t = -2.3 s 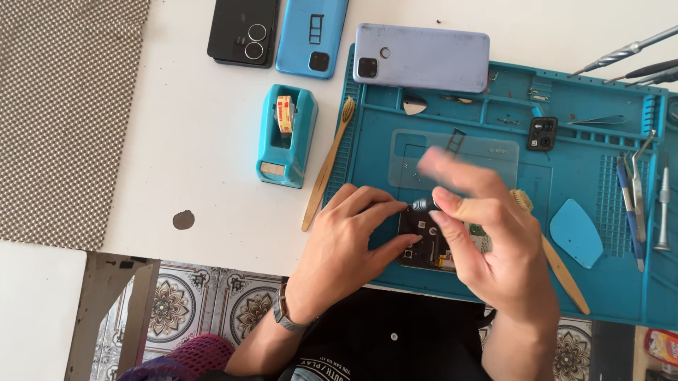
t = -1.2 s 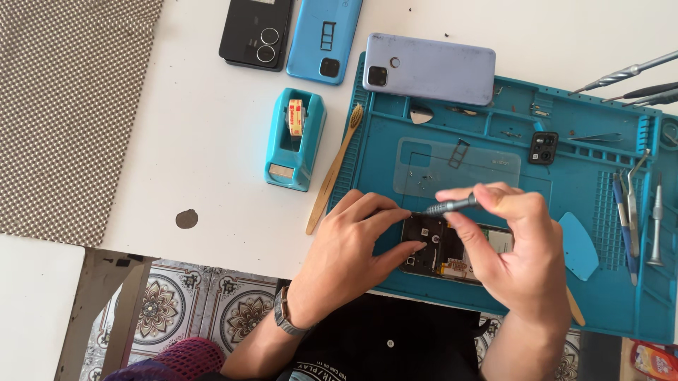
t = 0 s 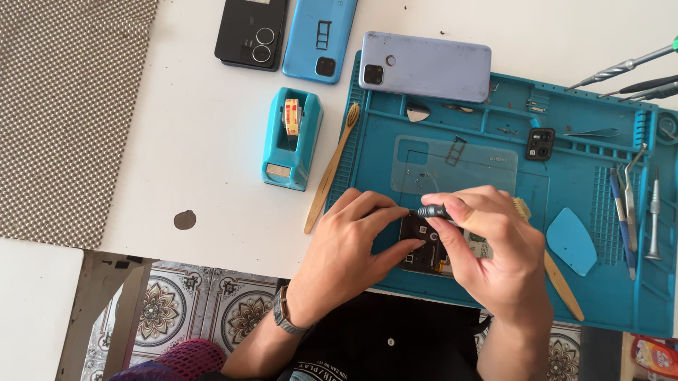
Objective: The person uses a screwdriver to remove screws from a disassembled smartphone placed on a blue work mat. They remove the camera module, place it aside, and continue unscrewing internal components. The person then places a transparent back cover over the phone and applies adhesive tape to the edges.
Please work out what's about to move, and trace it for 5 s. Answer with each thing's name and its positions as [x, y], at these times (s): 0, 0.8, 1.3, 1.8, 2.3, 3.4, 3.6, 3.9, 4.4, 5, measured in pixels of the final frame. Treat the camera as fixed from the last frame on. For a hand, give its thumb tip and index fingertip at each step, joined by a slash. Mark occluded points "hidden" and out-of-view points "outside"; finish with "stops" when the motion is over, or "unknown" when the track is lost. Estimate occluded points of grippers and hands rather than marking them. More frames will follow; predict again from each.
blue-grey metal precision screwdriver: [434, 212] [479, 189] [469, 183] [472, 208] [475, 207] [504, 264] [500, 270] [488, 266] [475, 270] [473, 271]
left hand: [413, 246]/[403, 212] [415, 243]/[401, 214] [416, 243]/[403, 214] [411, 236]/[407, 217] [409, 232]/[403, 224] [426, 273]/[419, 205] [422, 279]/[427, 205] [422, 278]/[430, 208] [423, 276]/[430, 207] [431, 312]/[420, 186]
right hand: [427, 218]/[450, 203] [474, 195]/[521, 190] [467, 189]/[505, 184] [477, 209]/[525, 194] [477, 209]/[527, 195] [505, 272]/[558, 254] [500, 278]/[553, 260] [485, 271]/[534, 255] [471, 278]/[505, 254] [465, 285]/[503, 268]

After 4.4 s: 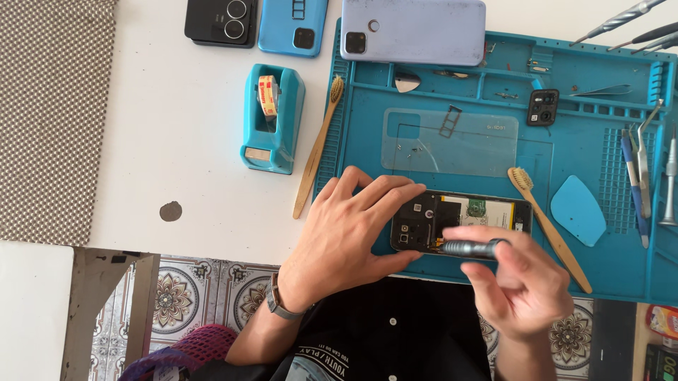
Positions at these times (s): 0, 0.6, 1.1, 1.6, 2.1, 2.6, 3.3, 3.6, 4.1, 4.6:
blue-grey metal precision screwdriver: [470, 249] [466, 252] [468, 256] [474, 254] [499, 238] [604, 108] [501, 285] [480, 286] [499, 285] [445, 260]
square camera lens cover module: [542, 108] [542, 108] [542, 108] [542, 108] [542, 108] [536, 108] [455, 237] [442, 244] [438, 247] [416, 234]
left hand: [415, 257]/[420, 184] [424, 295]/[407, 163] [427, 297]/[384, 149] [426, 295]/[397, 155] [427, 294]/[401, 161] [426, 295]/[402, 167] [438, 290]/[427, 214] [432, 273]/[429, 220] [422, 271]/[426, 223] [408, 258]/[404, 215]
right hand: [466, 257]/[501, 231] [458, 266]/[498, 247] [457, 273]/[499, 246] [460, 265]/[512, 245] [503, 251]/[558, 221] [550, 115]/[568, 113] [459, 254]/[467, 244] [444, 263]/[451, 248] [444, 268]/[460, 224] [434, 262]/[425, 231]

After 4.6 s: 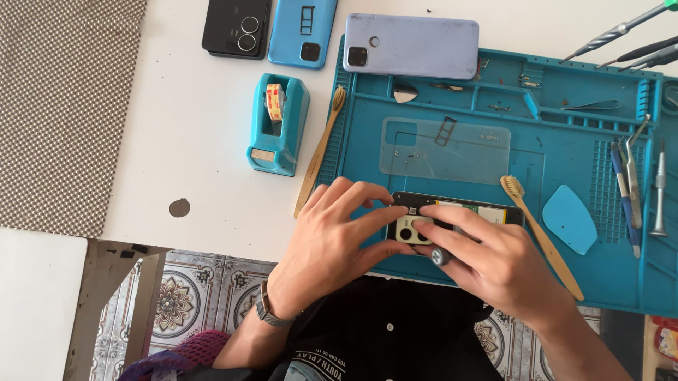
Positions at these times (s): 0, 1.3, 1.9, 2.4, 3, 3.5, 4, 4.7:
blue-grey metal precision screwdriver: [442, 255] [435, 243] [453, 246] [444, 246] [434, 233] [523, 222] [504, 159] [469, 164]
square camera lens cover module: [414, 230] [408, 234] [408, 233] [409, 234] [409, 236] [463, 223] [466, 175] [461, 176]
left hand: [406, 253]/[402, 211] [398, 249]/[398, 214] [400, 247]/[402, 220] [376, 240]/[403, 219] [389, 254]/[401, 220] [392, 248]/[396, 192] [390, 243]/[387, 171] [390, 245]/[396, 198]
right hand: [432, 258]/[422, 227] [421, 254]/[426, 225] [454, 260]/[433, 223] [440, 260]/[423, 223] [421, 255]/[430, 224] [485, 228]/[484, 220] [480, 161]/[484, 150] [460, 165]/[492, 137]

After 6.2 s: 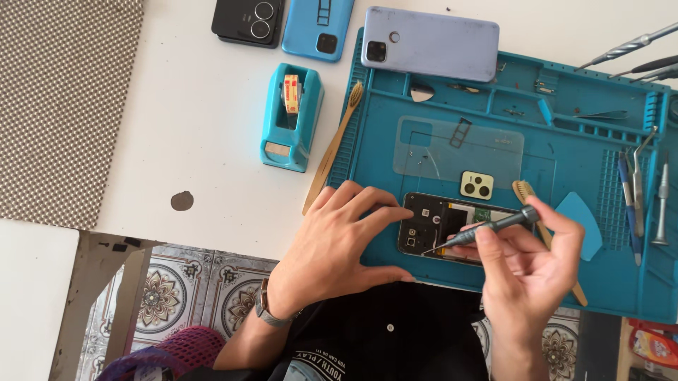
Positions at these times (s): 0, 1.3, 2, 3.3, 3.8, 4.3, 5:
blue-grey metal precision screwdriver: [482, 231] [478, 235] [478, 235] [529, 224] [486, 216] stops
left hand: [409, 281]/[407, 212] [414, 273]/[406, 212] [415, 274]/[406, 212] [428, 248]/[424, 176] [423, 255]/[426, 193] [423, 253]/[427, 198] [423, 251]/[420, 223]
right hand: [482, 227]/[528, 196] [480, 240]/[519, 205] [479, 239]/[518, 205] [526, 225]/[581, 194] [486, 215]/[530, 184] [482, 216]/[521, 182] [485, 217]/[523, 183]

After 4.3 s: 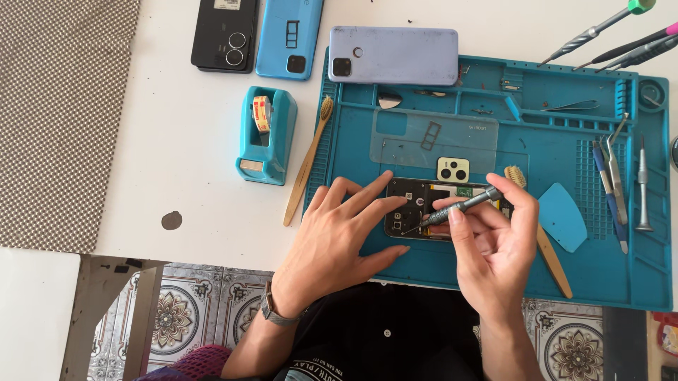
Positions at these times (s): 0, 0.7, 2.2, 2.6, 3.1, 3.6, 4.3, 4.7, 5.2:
left hand: [403, 250]/[400, 197] [403, 248]/[397, 222] [400, 243]/[391, 225] [400, 242]/[392, 218] [401, 243]/[396, 205] stops
right hand: [456, 211]/[490, 175] [459, 211]/[492, 175] [456, 213]/[492, 184] stops

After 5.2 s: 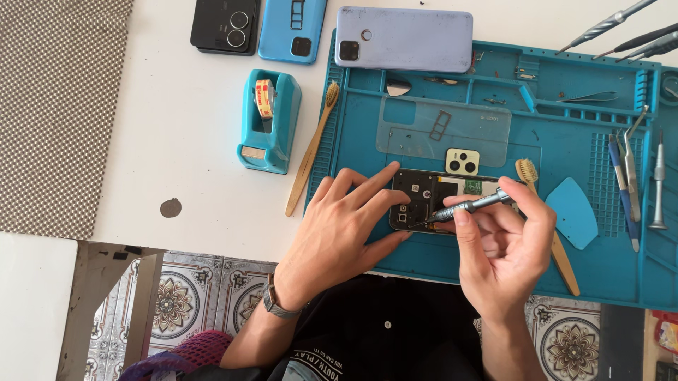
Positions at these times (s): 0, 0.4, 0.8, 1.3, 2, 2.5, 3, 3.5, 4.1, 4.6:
blue-grey metal precision screwdriver: [462, 208] [460, 209] [459, 208] [454, 215] [423, 228] [428, 219] [435, 219] [437, 219] [437, 219] [433, 228]
right hand: [462, 210]/[505, 182] [458, 213]/[501, 185] [457, 212]/[499, 183] [446, 222]/[480, 196] [413, 240]/[410, 223] [420, 222]/[442, 204] [420, 237]/[459, 207] [436, 230]/[466, 213] [417, 238]/[457, 207] [424, 242]/[458, 222]

